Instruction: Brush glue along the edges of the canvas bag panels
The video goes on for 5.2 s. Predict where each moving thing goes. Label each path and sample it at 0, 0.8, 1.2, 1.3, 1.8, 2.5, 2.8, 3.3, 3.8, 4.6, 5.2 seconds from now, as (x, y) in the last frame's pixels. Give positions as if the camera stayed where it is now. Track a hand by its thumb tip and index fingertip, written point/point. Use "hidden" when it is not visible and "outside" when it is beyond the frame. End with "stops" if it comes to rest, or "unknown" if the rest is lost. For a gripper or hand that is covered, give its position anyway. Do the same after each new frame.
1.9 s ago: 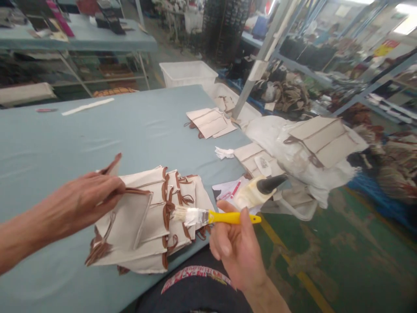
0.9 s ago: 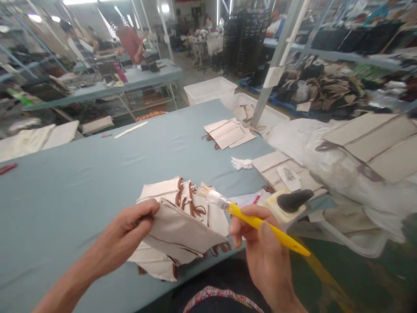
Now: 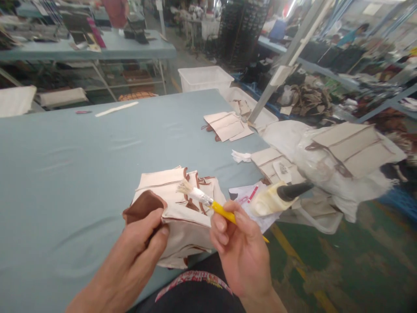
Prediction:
yellow-handled glue brush: (222, 210) (222, 241) (218, 254) (217, 255) (205, 257) (209, 256) (210, 275) (245, 263) (270, 305) outside (263, 279)
cream canvas bag with brown trim: (177, 228) (181, 234) (183, 235) (182, 235) (178, 235) (180, 237) (179, 235) (182, 246) stops
left hand: (171, 222)/(171, 238) (183, 229)/(179, 259) (183, 230)/(184, 256) (182, 230)/(185, 254) (170, 236)/(166, 267) (177, 239)/(175, 265) (175, 236)/(175, 256) (176, 245)/(176, 269) (172, 263)/(174, 294) (169, 277)/(178, 294) (174, 271)/(178, 297)
right hand: (237, 208)/(226, 208) (224, 255)/(212, 259) (221, 267)/(210, 275) (219, 270)/(207, 278) (222, 257)/(207, 271) (224, 244)/(207, 250) (223, 261)/(205, 267) (258, 278)/(241, 271) (264, 299)/(256, 306) (237, 300)/outside (242, 265)/(242, 288)

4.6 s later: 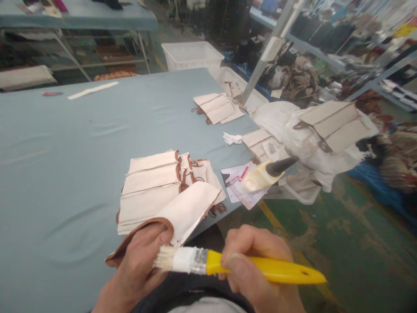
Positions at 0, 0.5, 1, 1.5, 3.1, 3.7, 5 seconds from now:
yellow-handled glue brush: (235, 265) (250, 231) (249, 233) (260, 202) (235, 185) hidden (226, 219)
cream canvas bag with brown trim: (175, 219) (173, 219) (185, 217) (190, 226) (190, 205) stops
left hand: (163, 244)/(173, 255) (169, 238)/(173, 258) (172, 209)/(180, 220) (174, 214)/(169, 225) (178, 192)/(181, 200) (180, 199)/(186, 199) (182, 206)/(185, 195)
right hand: (226, 248)/(229, 268) (231, 222)/(232, 241) (242, 218)/(236, 235) (250, 194)/(249, 202) (231, 195)/(227, 189) unknown

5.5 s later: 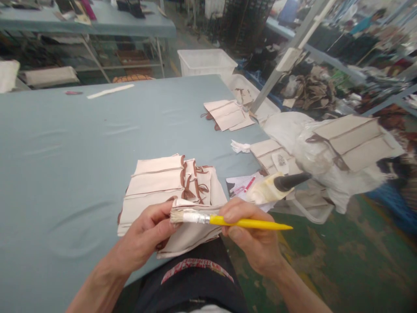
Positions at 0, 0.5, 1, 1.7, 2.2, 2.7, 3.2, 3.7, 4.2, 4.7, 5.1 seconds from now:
yellow-handled glue brush: (228, 221) (227, 227) (222, 234) (213, 232) (225, 238) (232, 229) (239, 258) (223, 247) (223, 225) (226, 206) (237, 212)
cream canvas bag with brown trim: (195, 229) (197, 237) (199, 241) (201, 238) (200, 227) (203, 233) (202, 231) (197, 231) (198, 229) (195, 223) (198, 225)
left hand: (184, 225)/(190, 219) (182, 233)/(194, 240) (180, 236)/(189, 248) (189, 237)/(183, 251) (188, 220)/(195, 216) (183, 230)/(191, 223) (179, 231)/(185, 225) (186, 227)/(193, 218) (196, 231)/(191, 225) (188, 211)/(191, 221) (194, 217)/(195, 217)
right hand: (228, 231)/(223, 224) (231, 222)/(225, 224) (229, 220)/(219, 225) (223, 225)/(222, 233) (240, 227)/(227, 232) (246, 230)/(232, 225) (239, 275)/(239, 262) (213, 256)/(214, 261) (216, 232)/(214, 233) (228, 212)/(223, 209) (229, 222)/(226, 221)

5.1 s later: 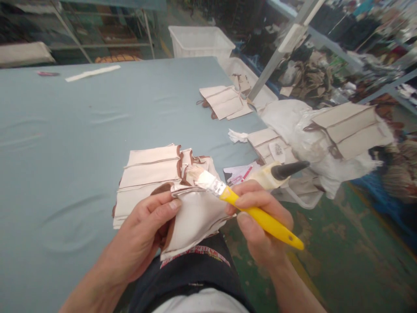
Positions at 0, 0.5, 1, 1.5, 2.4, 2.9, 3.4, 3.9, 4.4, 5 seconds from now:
yellow-handled glue brush: (240, 203) (223, 215) (226, 215) (227, 215) (212, 223) (229, 199) (233, 202) (226, 218) (251, 201) (234, 189)
cream canvas bag with brown trim: (197, 217) (193, 234) (192, 234) (191, 232) (186, 236) (190, 224) (194, 217) (190, 212) (190, 219) (191, 216)
left hand: (193, 209)/(194, 209) (192, 215)/(192, 217) (191, 221)/(186, 226) (189, 218)/(185, 222) (189, 221)/(186, 222) (184, 216)/(180, 216) (186, 204)/(184, 208) (179, 200)/(186, 201) (179, 206)/(183, 210) (181, 209)/(185, 207)
right hand: (231, 212)/(229, 212) (220, 214)/(208, 226) (226, 213)/(214, 222) (225, 214)/(213, 225) (213, 237)/(206, 230) (229, 204)/(213, 208) (237, 207)/(227, 201) (224, 221)/(216, 220) (242, 200)/(236, 200) (223, 192)/(216, 186)

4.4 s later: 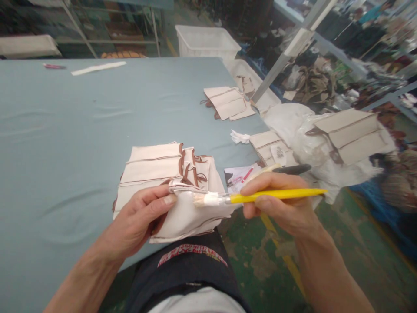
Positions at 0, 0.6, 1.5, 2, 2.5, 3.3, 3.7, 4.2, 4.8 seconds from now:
yellow-handled glue brush: (254, 197) (239, 184) (228, 179) (220, 166) (242, 164) (220, 211) (208, 214) (207, 221) (202, 230)
cream canvas bag with brown trim: (192, 214) (194, 211) (193, 205) (187, 201) (200, 204) (191, 206) (189, 206) (192, 205) (194, 202)
left hand: (183, 200)/(185, 205) (184, 204)/(187, 202) (187, 200)/(175, 205) (186, 190)/(184, 192) (185, 206)/(183, 220) (178, 211)/(182, 224) (173, 211)/(178, 224) (177, 208)/(177, 225) (172, 213)/(171, 232)
right hand: (246, 195)/(239, 196) (227, 186)/(220, 182) (212, 179)/(207, 176) (215, 165)/(207, 162) (238, 166)/(226, 164) (221, 220)/(204, 208) (213, 223)/(192, 226) (209, 230)/(193, 238) (204, 235)/(191, 254)

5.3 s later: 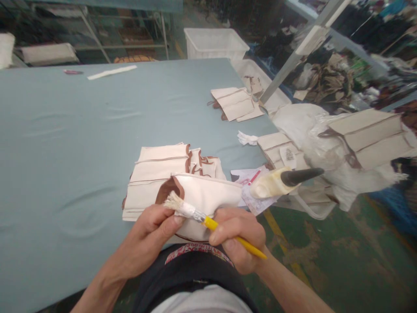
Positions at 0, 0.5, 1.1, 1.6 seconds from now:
yellow-handled glue brush: (213, 226) (208, 233) (222, 215) (220, 219)
left hand: (185, 215)/(182, 236) (185, 214)/(188, 234) (193, 212)/(189, 231) (191, 217)/(186, 237)
right hand: (218, 234)/(209, 252) (222, 231)/(211, 241) (238, 209)/(227, 215) (234, 208)/(220, 218)

